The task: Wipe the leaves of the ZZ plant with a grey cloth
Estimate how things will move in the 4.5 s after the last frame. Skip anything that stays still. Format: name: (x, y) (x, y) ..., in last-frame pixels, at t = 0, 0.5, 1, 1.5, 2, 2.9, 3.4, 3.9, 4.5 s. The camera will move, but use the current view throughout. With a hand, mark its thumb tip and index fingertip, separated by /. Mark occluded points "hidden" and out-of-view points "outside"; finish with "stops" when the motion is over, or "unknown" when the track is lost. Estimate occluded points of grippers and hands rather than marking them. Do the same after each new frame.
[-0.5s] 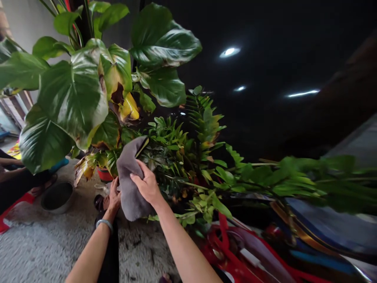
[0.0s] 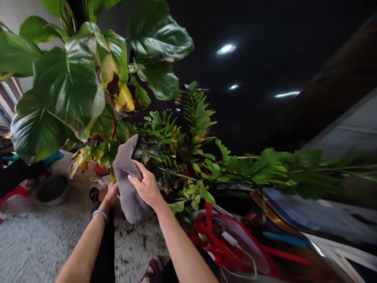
grey cloth: (128, 180) (145, 186) (160, 186) (154, 196) (142, 235) (153, 239) (151, 223) (145, 184) (148, 194)
right hand: (131, 179)/(128, 164) (146, 183)/(144, 166) (162, 179)/(165, 165) (165, 185)/(168, 175) (151, 214)/(147, 205) (162, 218)/(158, 216) (157, 205)/(151, 198) (149, 180)/(148, 174) (161, 194)/(157, 197)

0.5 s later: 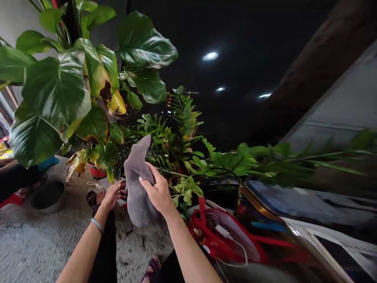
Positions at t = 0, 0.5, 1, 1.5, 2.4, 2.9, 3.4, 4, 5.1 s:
grey cloth: (139, 183) (153, 183) (149, 192) (139, 231) (147, 231) (146, 217) (139, 181) (142, 191) (145, 205)
right hand: (140, 180)/(138, 165) (155, 175)/(157, 163) (157, 182)/(160, 173) (146, 210)/(143, 203) (155, 211)/(151, 210) (151, 201)/(145, 195) (144, 179)/(143, 174) (155, 192)/(152, 195) (158, 191)/(156, 197)

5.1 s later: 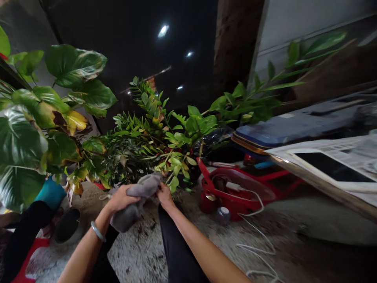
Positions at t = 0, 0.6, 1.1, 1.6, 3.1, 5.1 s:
grey cloth: (136, 201) (135, 186) (135, 191) (137, 205) (110, 189) (155, 227)
left hand: (141, 194)/(141, 188) (135, 184)/(134, 173) (136, 191)/(137, 178) (132, 205)/(133, 193) (114, 186)/(110, 180) (160, 235)/(156, 217)

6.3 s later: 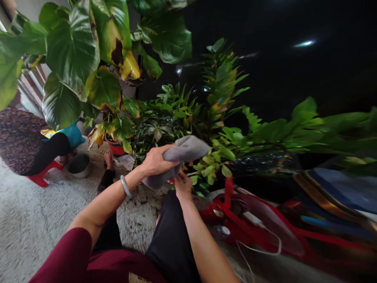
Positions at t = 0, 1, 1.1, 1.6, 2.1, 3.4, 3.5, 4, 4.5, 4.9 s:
grey cloth: (176, 159) (176, 154) (179, 150) (177, 152) (170, 163) (164, 173) (165, 171) (159, 176) (159, 180) (129, 160)
left hand: (177, 164)/(180, 149) (173, 160)/(175, 146) (174, 157)/(176, 143) (174, 162)/(175, 147) (168, 167)/(171, 156) (161, 176)/(165, 166) (163, 175)/(166, 165) (157, 181)/(161, 169) (152, 187)/(159, 175) (132, 164)/(132, 156)

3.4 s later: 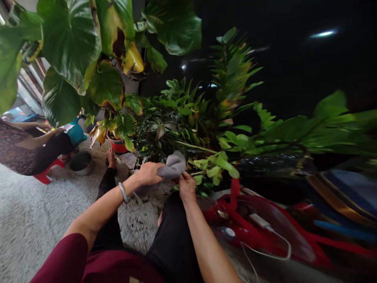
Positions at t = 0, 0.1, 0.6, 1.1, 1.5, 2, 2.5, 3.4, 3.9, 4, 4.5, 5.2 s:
grey cloth: (167, 172) (168, 171) (162, 176) (162, 179) (130, 159) (124, 143) (129, 133) (165, 169) (170, 170) (172, 172) (160, 177) (137, 134)
left hand: (164, 176)/(168, 165) (166, 175)/(170, 164) (160, 180)/(165, 168) (154, 187)/(162, 175) (134, 163)/(134, 155) (128, 143)/(126, 138) (131, 132)/(127, 127) (168, 168)/(172, 159) (175, 168)/(178, 162) (176, 170)/(178, 163) (163, 175)/(166, 169) (139, 135)/(137, 127)

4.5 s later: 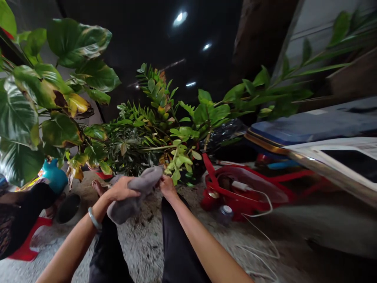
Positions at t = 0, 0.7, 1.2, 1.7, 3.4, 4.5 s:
grey cloth: (138, 192) (105, 162) (96, 175) (106, 193) (146, 174) (139, 179)
left hand: (139, 189)/(141, 182) (107, 162)/(104, 156) (98, 170)/(95, 167) (109, 185)/(108, 181) (148, 173)/(149, 161) (140, 177)/(142, 168)

